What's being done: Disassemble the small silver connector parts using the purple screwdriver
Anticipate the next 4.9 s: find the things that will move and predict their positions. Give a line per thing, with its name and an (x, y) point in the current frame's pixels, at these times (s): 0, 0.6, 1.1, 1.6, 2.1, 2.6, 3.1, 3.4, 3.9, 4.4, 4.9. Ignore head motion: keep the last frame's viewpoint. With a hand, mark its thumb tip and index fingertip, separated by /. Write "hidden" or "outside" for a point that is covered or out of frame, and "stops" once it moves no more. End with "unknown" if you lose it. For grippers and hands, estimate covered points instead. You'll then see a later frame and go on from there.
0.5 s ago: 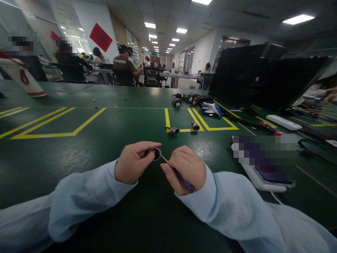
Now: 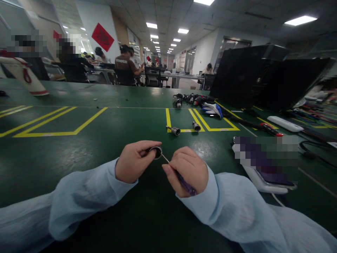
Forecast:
small silver connector: (156, 153) (156, 152) (149, 140) (118, 115) (145, 127) (146, 135) (146, 134) (147, 134) stops
purple screwdriver: (179, 176) (179, 177) (179, 175) (179, 154) (180, 149) (166, 141) (163, 138) stops
left hand: (158, 150)/(162, 144) (158, 151)/(162, 144) (151, 139)/(152, 134) (121, 113)/(122, 112) (151, 132)/(147, 121) (157, 141)/(152, 139) (155, 137)/(151, 137) (156, 138)/(152, 138) (156, 138)/(151, 139) stops
right hand: (166, 168)/(169, 175) (166, 167)/(168, 176) (166, 168)/(168, 175) (170, 146)/(171, 156) (175, 138)/(175, 150) (159, 137)/(157, 142) (159, 133)/(157, 139) (161, 131)/(159, 138) (162, 132)/(161, 139) stops

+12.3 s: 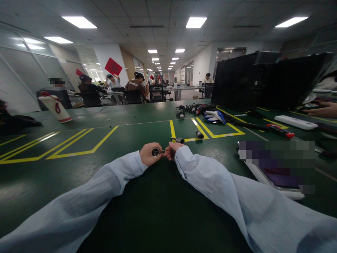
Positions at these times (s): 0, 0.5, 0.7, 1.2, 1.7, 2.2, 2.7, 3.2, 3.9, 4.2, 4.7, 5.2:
small silver connector: (155, 152) (155, 152) (154, 151) (155, 151) (154, 167) (158, 167) (157, 170) (154, 163) (152, 160) (158, 163) (155, 161) (162, 167)
purple screwdriver: (167, 151) (168, 150) (169, 150) (175, 147) (180, 149) (186, 150) (190, 163) (186, 172) stops
left hand: (164, 154)/(160, 155) (164, 155)/(160, 155) (165, 155)/(160, 154) (162, 152)/(161, 155) (172, 188)/(170, 189) (179, 200)/(176, 185) (164, 173)/(162, 168) (166, 194)/(170, 186) (158, 188)/(171, 181) (156, 167)/(164, 162) (159, 185)/(169, 186) (159, 171)/(168, 164)
right hand: (167, 141)/(167, 150) (168, 142)/(168, 150) (169, 142)/(169, 149) (174, 138)/(175, 147) unknown

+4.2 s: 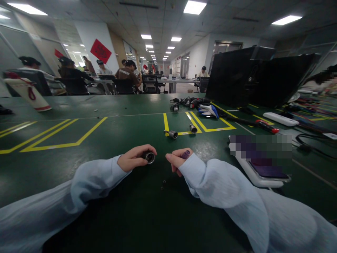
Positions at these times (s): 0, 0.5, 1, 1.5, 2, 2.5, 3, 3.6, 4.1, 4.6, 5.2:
small silver connector: (150, 157) (146, 155) (153, 162) (155, 159) (153, 173) (151, 167) (151, 168) (151, 171) (151, 171) (151, 170) (150, 161)
tiny metal ring: (164, 181) (164, 181) (163, 180) (161, 177) hidden hidden hidden hidden hidden hidden (168, 190)
left hand: (147, 162)/(156, 156) (150, 181)/(160, 182) (150, 167)/(160, 159) (154, 163)/(162, 157) (158, 180)/(160, 174) (160, 172)/(159, 169) (160, 171)/(158, 171) (159, 171)/(157, 173) (158, 171)/(158, 172) (158, 169)/(157, 170) (155, 161)/(155, 158)
right hand: (166, 156)/(172, 170) (165, 157)/(173, 171) (168, 152)/(174, 168) (170, 149)/(174, 164) (172, 146)/(176, 161) (162, 165)/(167, 175) (168, 149)/(168, 164) (167, 148)/(167, 164) (165, 151)/(166, 167) (168, 147)/(169, 163) (170, 149)/(175, 163)

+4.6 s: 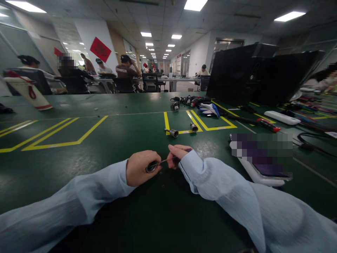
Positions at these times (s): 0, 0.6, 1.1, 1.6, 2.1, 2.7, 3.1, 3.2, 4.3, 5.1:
small silver connector: (152, 167) (151, 158) (140, 139) (149, 139) stops
purple screwdriver: (173, 157) (178, 159) (177, 160) (169, 151) (161, 150) (160, 153) (164, 147) (164, 144) (165, 144) (163, 149)
left hand: (159, 166)/(158, 167) (156, 158)/(156, 155) (147, 143)/(145, 135) (151, 143)/(152, 134) (152, 144)/(151, 133) (151, 142)/(151, 135) (152, 143)/(152, 135) (152, 144)/(152, 135) (152, 145)/(153, 134) (152, 142)/(152, 134)
right hand: (169, 144)/(170, 160) (170, 147)/(176, 160) (165, 153)/(171, 166) (162, 151)/(162, 153) (156, 150)/(153, 151) (156, 152)/(153, 153) (157, 147)/(154, 148) (159, 144)/(155, 145) (160, 143)/(159, 143) (157, 149)/(153, 150)

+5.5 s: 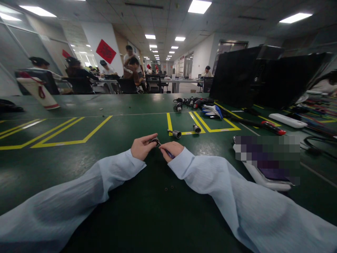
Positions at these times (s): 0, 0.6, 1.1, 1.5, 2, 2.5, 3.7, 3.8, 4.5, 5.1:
purple screwdriver: (167, 151) (167, 152) (167, 152) (167, 153) (167, 153) (166, 154) (187, 166) (187, 166) (182, 163) (171, 151)
tiny metal ring: (172, 187) (172, 187) (172, 187) (172, 187) (172, 187) (172, 187) (172, 187) (172, 187) (167, 180) hidden
right hand: (161, 150)/(158, 150) (162, 150)/(159, 151) (163, 150)/(159, 150) (162, 150)/(159, 151) (162, 151)/(159, 152) (162, 151)/(158, 152) (176, 147)/(187, 167) (174, 149)/(185, 168) (178, 142)/(186, 159) (163, 149)/(163, 152)

